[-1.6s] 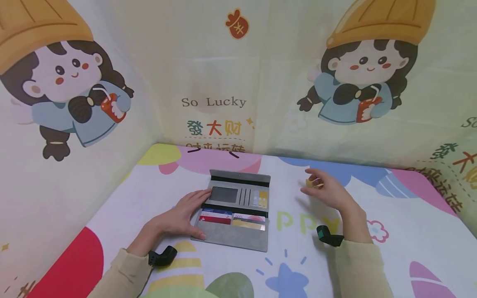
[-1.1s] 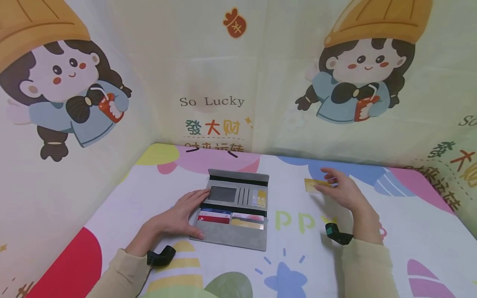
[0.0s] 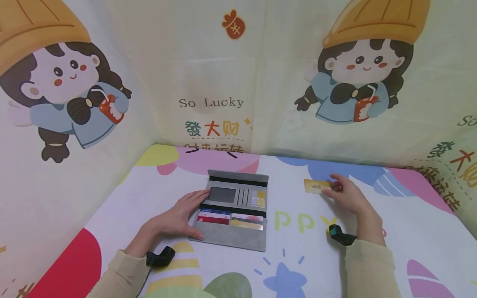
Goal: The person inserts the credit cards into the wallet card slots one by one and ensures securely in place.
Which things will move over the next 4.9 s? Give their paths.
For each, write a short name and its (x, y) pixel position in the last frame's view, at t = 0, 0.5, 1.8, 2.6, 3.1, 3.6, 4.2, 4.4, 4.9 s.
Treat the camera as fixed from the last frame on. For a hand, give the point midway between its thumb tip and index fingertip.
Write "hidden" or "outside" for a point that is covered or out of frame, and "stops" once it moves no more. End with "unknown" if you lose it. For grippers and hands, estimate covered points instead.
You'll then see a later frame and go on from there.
gold credit card: (317, 186) (317, 187) (319, 187) (316, 188) (311, 184) (302, 182) (291, 186) (286, 187) (274, 191)
right hand: (328, 185) (326, 188) (326, 191) (322, 191) (317, 186) (308, 184) (297, 188) (292, 190) (280, 193)

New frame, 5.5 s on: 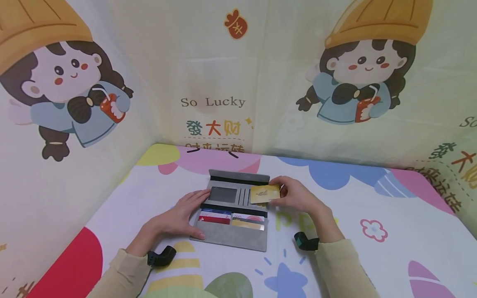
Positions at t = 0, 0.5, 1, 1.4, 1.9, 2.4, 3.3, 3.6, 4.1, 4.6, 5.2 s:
gold credit card: (265, 194) (263, 196) (261, 198) (261, 199) (260, 199) (256, 199) (254, 198) stops
right hand: (270, 197) (267, 199) (263, 202) (271, 203) (268, 202) (260, 203) (253, 202) stops

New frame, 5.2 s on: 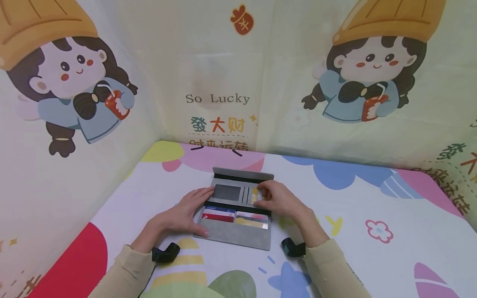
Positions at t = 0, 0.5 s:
right hand: (256, 199) (270, 192)

